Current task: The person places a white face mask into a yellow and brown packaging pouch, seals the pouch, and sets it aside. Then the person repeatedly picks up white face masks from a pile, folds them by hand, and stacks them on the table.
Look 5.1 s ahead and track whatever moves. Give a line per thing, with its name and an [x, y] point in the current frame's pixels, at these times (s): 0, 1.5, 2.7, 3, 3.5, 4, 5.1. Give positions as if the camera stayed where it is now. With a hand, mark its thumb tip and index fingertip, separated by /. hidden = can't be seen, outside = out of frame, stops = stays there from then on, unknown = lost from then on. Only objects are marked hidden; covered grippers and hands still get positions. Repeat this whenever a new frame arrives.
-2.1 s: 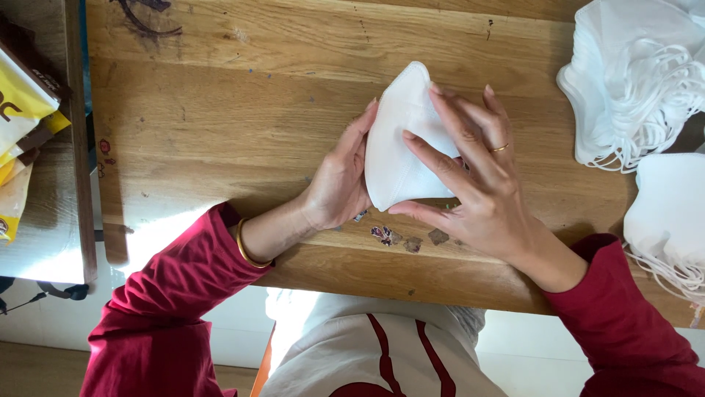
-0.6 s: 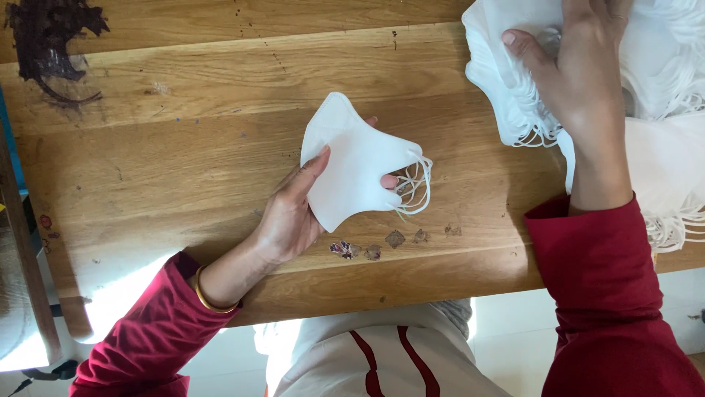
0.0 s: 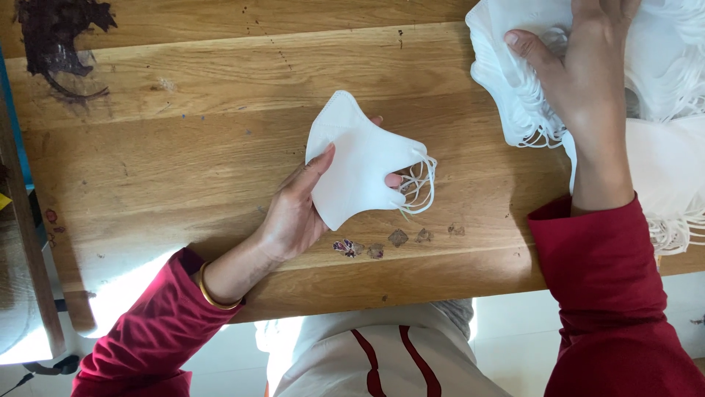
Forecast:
small stack of folded white masks: [358, 162] [359, 161] [328, 166] [345, 159] [346, 153] [343, 149] [339, 156]
pile of white masks with ear loops: [520, 77] [485, 82] [493, 86] stops
white face mask: hidden [483, 66] [365, 132] [345, 143] [348, 148] [343, 149] hidden
left hand: [333, 146]/[377, 123] [332, 146]/[375, 125] [286, 135]/[353, 121] [289, 134]/[367, 136] [290, 135]/[374, 142] [291, 130]/[350, 117] [306, 122]/[358, 137]
right hand: [508, 34]/outside [478, 38]/[521, 9] [352, 178]/[345, 186] [340, 212]/[326, 206] [339, 222]/[321, 215] [326, 237]/[338, 160] [339, 209]/[332, 126]

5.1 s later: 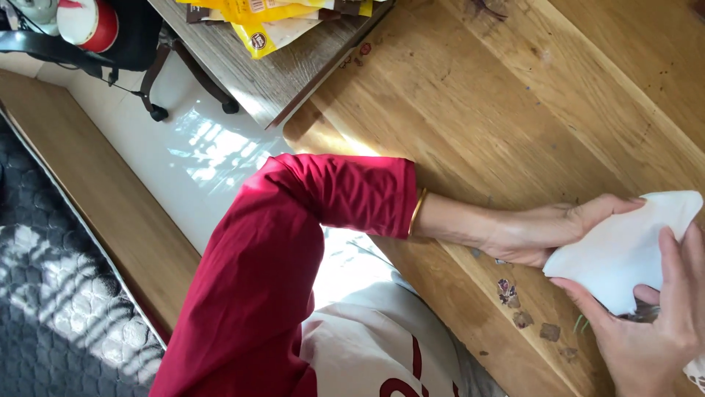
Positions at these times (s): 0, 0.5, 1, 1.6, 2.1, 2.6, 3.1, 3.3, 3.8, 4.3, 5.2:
small stack of folded white masks: [622, 248] [612, 249] [635, 258] [662, 262] [666, 263] [654, 255] [623, 245] [630, 246] [673, 254] [645, 252] [643, 249]
white face mask: hidden hidden hidden outside outside outside outside outside [678, 253] [645, 252] hidden
left hand: [641, 202]/[645, 251] [635, 199]/[649, 237] [626, 208]/[646, 232] [674, 211]/[695, 252] [679, 213]/[701, 264] [665, 204]/[686, 245] [643, 201]/[658, 233] [634, 199]/[654, 244] [662, 203]/[677, 275] [655, 211]/[651, 240] [650, 217]/[654, 245]
right hand: [555, 274]/[666, 230] [548, 271]/[648, 226] outside outside outside outside [683, 280]/[683, 283] [663, 283]/[658, 275] [600, 283]/[620, 271] [554, 277]/outside [558, 273]/[692, 236]

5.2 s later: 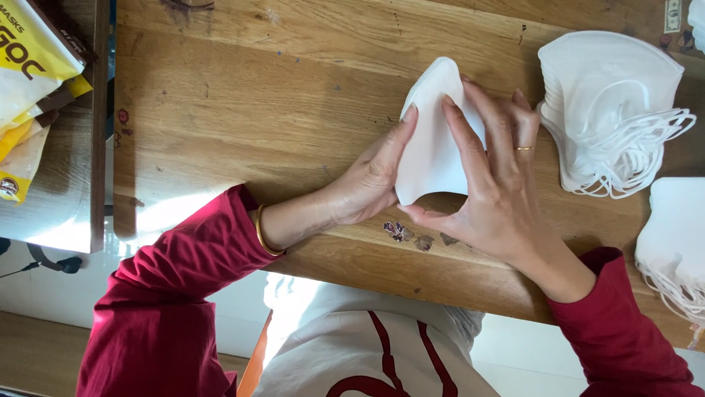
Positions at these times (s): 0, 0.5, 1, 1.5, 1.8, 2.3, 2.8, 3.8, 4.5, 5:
small stack of folded white masks: [436, 135] [433, 136] [438, 127] [436, 125] [449, 138] [454, 141] [456, 141] [448, 136] [436, 138] [447, 133]
white face mask: hidden hidden hidden hidden hidden [614, 87] [609, 88] [661, 52] [467, 126] [449, 130]
left hand: [412, 109]/[455, 117] [401, 100]/[455, 110] [388, 90]/[450, 92] [419, 105]/[456, 104] [432, 107]/[469, 113] [442, 109]/[477, 116] [444, 110]/[480, 117] [429, 103]/[476, 113] [399, 98]/[459, 106] [399, 96]/[462, 113]
right hand: [401, 197]/[447, 104] [391, 203]/[443, 106] [415, 192]/[441, 176] [419, 176]/[437, 131] [689, 48]/[669, 34] [603, 92]/[686, 20] [594, 95]/[691, 28] [660, 50]/outside [455, 155]/[448, 148] [451, 163]/[432, 152]

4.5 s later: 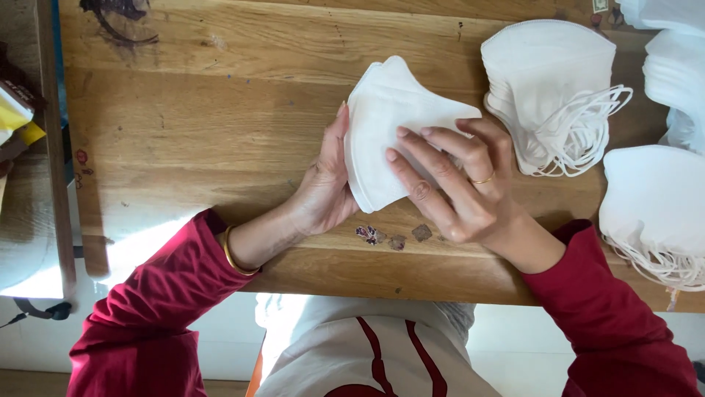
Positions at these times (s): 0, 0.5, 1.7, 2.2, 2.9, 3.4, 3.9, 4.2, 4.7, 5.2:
small stack of folded white masks: [388, 141] [393, 136] [391, 145] [391, 145] [379, 119] [378, 116] [390, 130] [390, 129] [394, 129] [398, 128]
white face mask: [408, 127] [397, 132] [394, 144] hidden hidden hidden hidden hidden hidden hidden
left hand: [344, 107]/[408, 107] [344, 106]/[410, 113] [388, 141]/[411, 131] [389, 143]/[412, 134] [362, 112]/[398, 84] [355, 106]/[399, 97] [371, 124]/[392, 113] [373, 123]/[396, 114] [380, 121]/[407, 111] [380, 114]/[424, 105]
right hand: [399, 157]/[391, 150] [396, 165]/[378, 156] [350, 211]/[392, 122] [354, 199]/[397, 113] [413, 161]/[471, 58] [475, 110]/[489, 67] [604, 41]/[622, 14] [553, 84]/[614, 22] [551, 84]/[606, 17] [544, 84]/[646, 12]

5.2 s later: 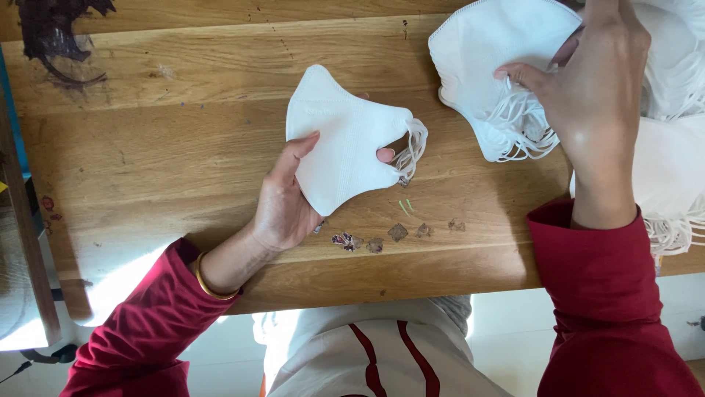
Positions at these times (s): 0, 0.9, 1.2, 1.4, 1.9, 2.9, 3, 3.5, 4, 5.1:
small stack of folded white masks: [343, 139] [340, 141] [326, 148] [338, 146] [337, 143] [334, 145] [334, 145] [339, 146] [336, 141] [337, 137]
white face mask: [501, 55] [397, 108] [361, 127] [345, 134] [343, 139] [336, 145] [336, 145] hidden hidden hidden
left hand: [317, 129]/[369, 112] [287, 122]/[343, 109] [285, 122]/[349, 108] [286, 123]/[354, 112] [288, 122]/[356, 116] [281, 122]/[347, 109] [281, 123]/[347, 109] [285, 127]/[349, 117] [323, 139]/[346, 123] [319, 128]/[345, 90]
right hand: [490, 73]/outside [424, 128]/[427, 124] [353, 179]/[347, 186] [344, 191]/[332, 192] [335, 196]/[328, 197] [321, 217]/[344, 118] [321, 215]/[342, 120] [324, 212]/[338, 125] [341, 195]/[337, 136] [525, 35]/outside

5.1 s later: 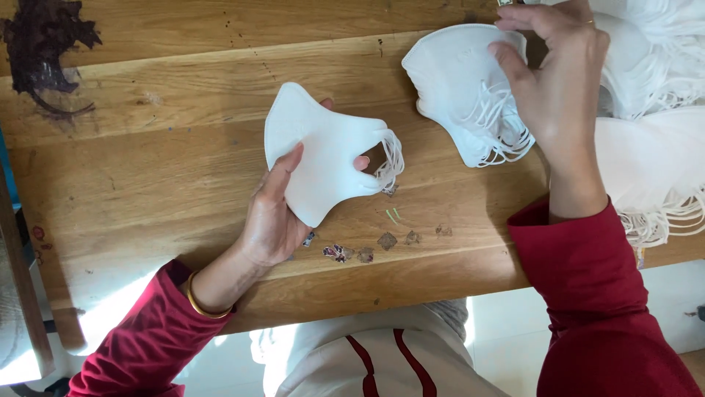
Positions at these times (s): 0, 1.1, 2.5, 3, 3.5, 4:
white face mask: [463, 73] [463, 72] [469, 70] [482, 34] [346, 139] [326, 154]
left hand: [300, 145]/[324, 108] [305, 145]/[332, 107] [306, 145]/[335, 109] [295, 141]/[333, 108] [261, 142]/[323, 119] [267, 142]/[342, 129]
right hand: [490, 49]/[496, 16] [462, 85]/[503, 6] [464, 83]/[512, 39] [504, 23]/[536, 39] [351, 162]/[354, 165] [325, 196]/[319, 195]

